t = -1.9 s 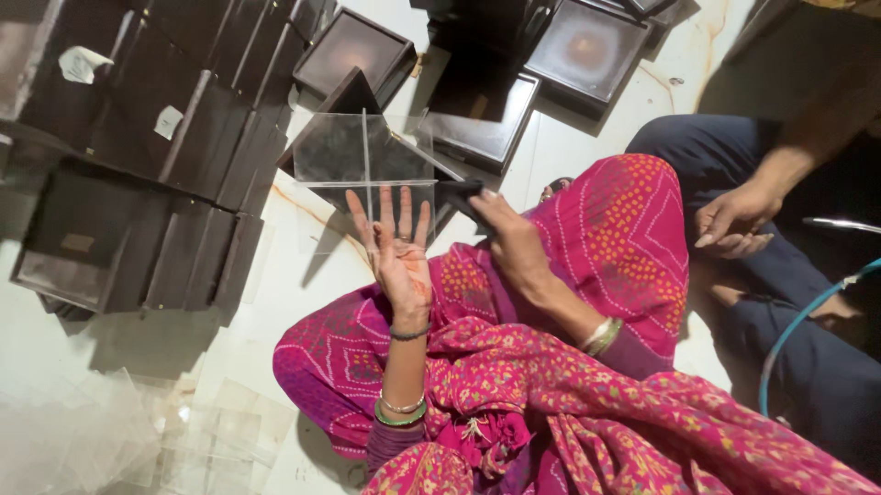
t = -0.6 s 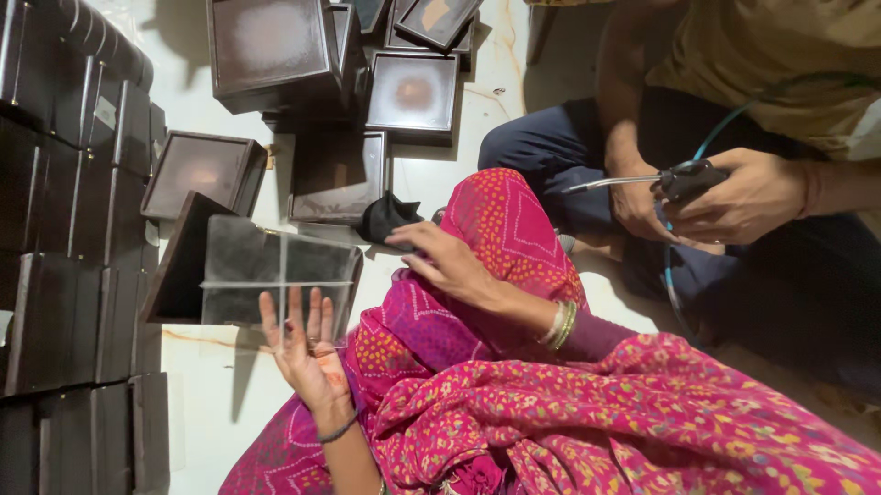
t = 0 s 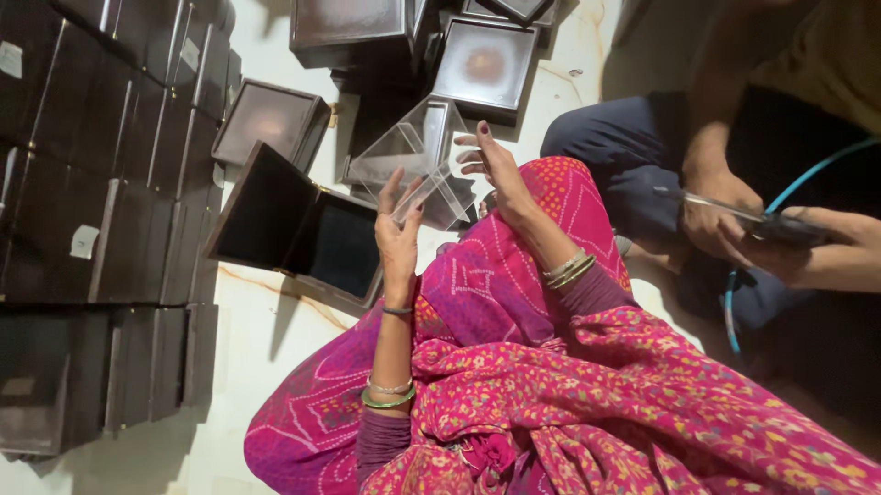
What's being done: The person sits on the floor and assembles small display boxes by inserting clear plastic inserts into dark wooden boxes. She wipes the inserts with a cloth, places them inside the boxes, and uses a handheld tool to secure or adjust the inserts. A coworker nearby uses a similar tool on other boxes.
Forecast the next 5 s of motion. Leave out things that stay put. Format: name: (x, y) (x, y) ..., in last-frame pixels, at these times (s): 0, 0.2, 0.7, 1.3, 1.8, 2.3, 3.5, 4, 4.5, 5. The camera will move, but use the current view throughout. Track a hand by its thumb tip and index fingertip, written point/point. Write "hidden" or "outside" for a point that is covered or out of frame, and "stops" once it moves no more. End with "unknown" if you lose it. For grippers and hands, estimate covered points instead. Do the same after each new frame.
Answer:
clear plastic cross divider: (429, 176) (428, 174) (429, 171) (422, 173) (424, 175) (422, 182) (426, 194) stops
left hand: (418, 207)/(398, 171) (425, 208)/(391, 169) (421, 216)/(389, 181) (420, 217)/(382, 185) (436, 216)/(373, 183) (443, 221)/(402, 194) (418, 225)/(409, 201) (418, 222)/(402, 195) (375, 215)/(372, 192) (373, 216)/(366, 194)
right hand: (483, 132)/(459, 146) (479, 133)/(458, 150) (481, 139)/(461, 154) (472, 143)/(456, 155) (467, 147)/(452, 155) (460, 150)/(447, 158) (471, 164)/(455, 161) (476, 163)/(458, 159) (473, 163)/(460, 158) (459, 163)/(453, 156)

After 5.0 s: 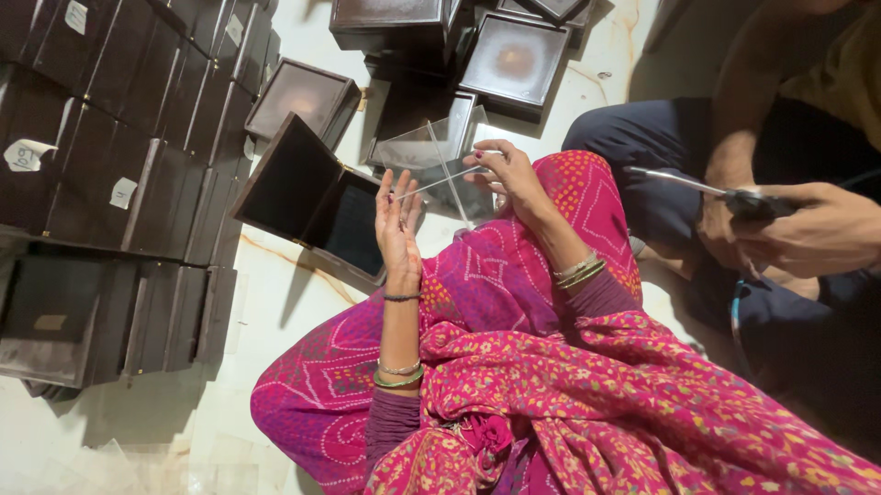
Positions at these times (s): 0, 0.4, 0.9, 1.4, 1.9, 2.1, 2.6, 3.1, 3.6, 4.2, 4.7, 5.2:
clear plastic cross divider: (443, 176) (441, 175) (425, 189) (426, 175) (432, 173) (445, 179) (442, 158) (402, 177) (401, 184) stops
black air gun with blue hose: (754, 205) (754, 205) (754, 205) (754, 205) (754, 205) (754, 205) (754, 205) (754, 205) (636, 196) (657, 193) (657, 260) (704, 235)
left hand: (393, 197)/(388, 175) (431, 199)/(429, 170) (418, 222)/(433, 169) (403, 213)/(415, 168) (459, 201)/(433, 164) (469, 200)/(444, 161) (444, 202)/(414, 172) (397, 204)/(391, 189) (396, 208)/(393, 198) stops
right hand: (482, 152)/(477, 146) (458, 209)/(464, 185) (442, 160)/(456, 114) (427, 210)/(423, 167) (464, 191)/(444, 169) (483, 171)/(468, 149) (497, 170)/(488, 145) (501, 266)/(515, 215) (609, 248)/(655, 196) (618, 236)/(641, 214) (592, 290)/(589, 259) (617, 256)/(604, 234)

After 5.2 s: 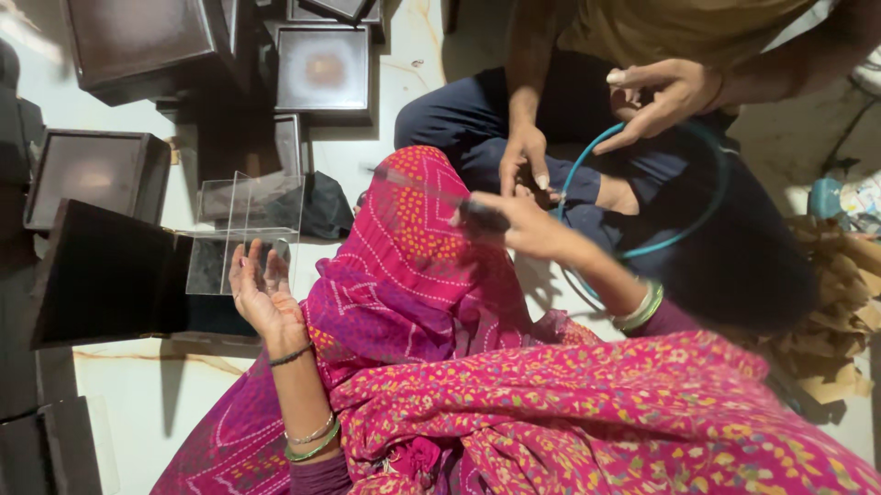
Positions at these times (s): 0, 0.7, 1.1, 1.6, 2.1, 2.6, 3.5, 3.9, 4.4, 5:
black air gun with blue hose: (482, 217) (372, 167) (371, 172) (375, 177) (372, 180) (369, 184) (354, 187) (358, 188) (378, 187) (392, 194)
left hand: (243, 261)/(237, 248) (242, 261)/(239, 248) (244, 262)/(239, 248) (245, 261)/(241, 247) (246, 260)/(241, 247) (253, 258)/(243, 247) (259, 250)/(252, 241) (262, 253)/(256, 244) (257, 256)/(247, 249) (265, 252)/(254, 246)
right hand: (470, 234)/(452, 217) (392, 172)/(374, 203) (394, 175)/(377, 206) (390, 179)/(375, 208) (388, 181)/(374, 211) (388, 184)/(378, 209) (389, 181)/(379, 206) (392, 182)/(381, 205) (390, 190)/(379, 209) (435, 178)/(428, 210)

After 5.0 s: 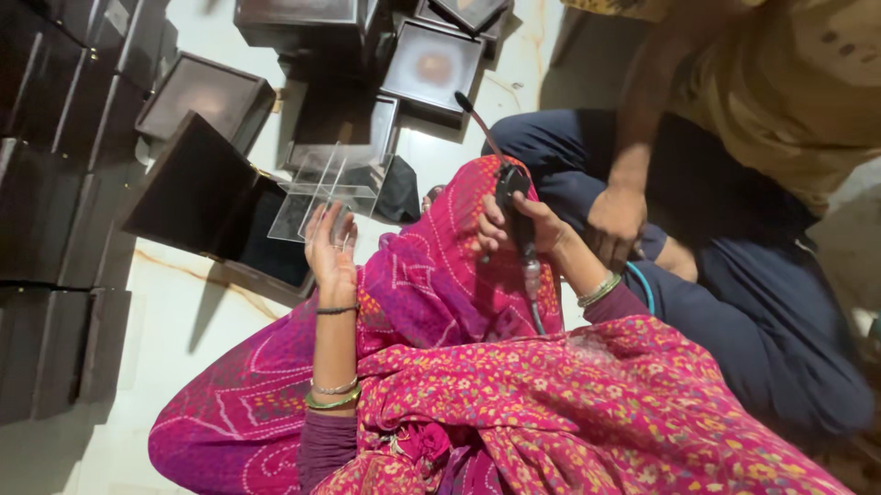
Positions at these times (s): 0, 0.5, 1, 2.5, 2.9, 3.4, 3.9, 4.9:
clear plastic cross divider: (328, 190) (328, 189) (305, 167) (305, 190) (303, 196) (305, 200) (306, 204) (309, 209)
black air gun with blue hose: (513, 190) (530, 306) (423, 222) (422, 266) stops
left hand: (329, 216)/(320, 208) (330, 215)/(323, 206) (296, 186)/(296, 172) (287, 216)/(279, 202) (287, 216)/(279, 203) (291, 217)/(284, 204) stops
right hand: (521, 194)/(503, 221) (554, 316)/(550, 353) (412, 243)/(436, 260) (418, 282)/(416, 305) stops

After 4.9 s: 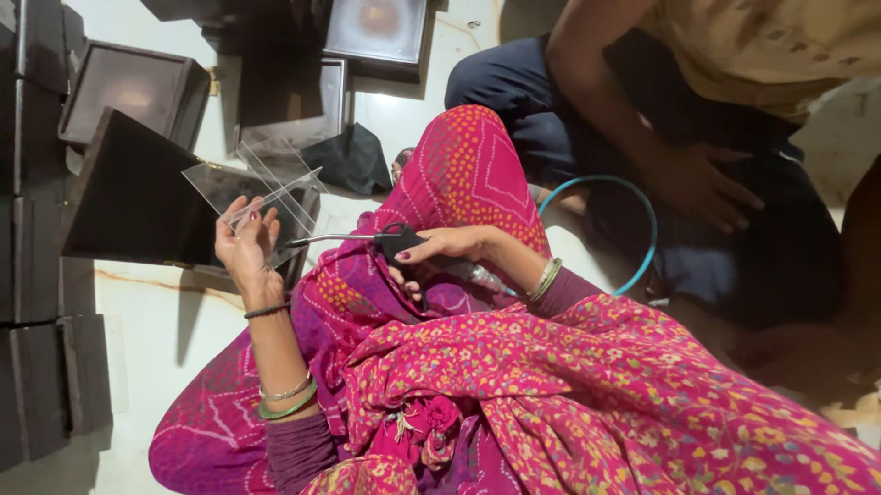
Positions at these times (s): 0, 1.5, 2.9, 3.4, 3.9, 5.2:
clear plastic cross divider: (268, 195) (268, 198) (273, 208) (274, 215) (264, 215) (275, 216)
black air gun with blue hose: (399, 243) (446, 201) (334, 165) (331, 162) (325, 184) (324, 187)
left hand: (255, 213)/(241, 201) (255, 218)/(243, 202) (281, 219)/(271, 211) (279, 224)/(263, 221) (268, 236)/(267, 220) (277, 220)/(263, 217)
right hand: (402, 260)/(401, 281) (440, 200)/(430, 226) (333, 182)/(359, 188) (324, 181)/(350, 187) (309, 204)/(351, 205) (315, 204)/(337, 223)

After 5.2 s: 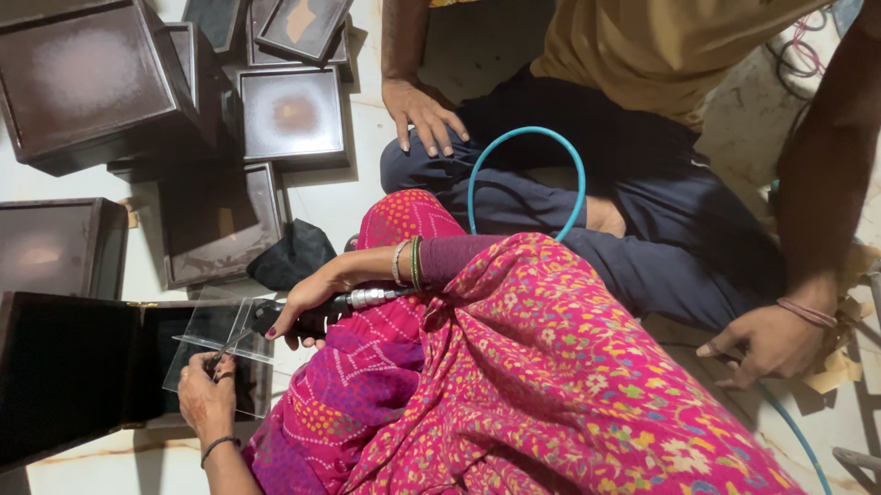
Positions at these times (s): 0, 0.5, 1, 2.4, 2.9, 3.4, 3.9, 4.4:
black air gun with blue hose: (275, 318) (271, 316) (292, 319) (300, 335) (296, 331) (297, 328) (296, 326) (292, 312)
left hand: (231, 354)/(214, 355) (231, 353)/(215, 354) (228, 353)/(214, 342) (225, 355)/(215, 355) (225, 357)/(209, 350) (227, 360)/(210, 352) (228, 358)/(209, 351) (231, 352)/(220, 334)
right hand: (270, 339)/(299, 350) (268, 342)/(299, 352) (293, 338)/(316, 325) (311, 355)/(336, 335) (309, 352)/(321, 345) (307, 350)/(326, 345) (305, 348)/(327, 343) (295, 334)/(328, 334)

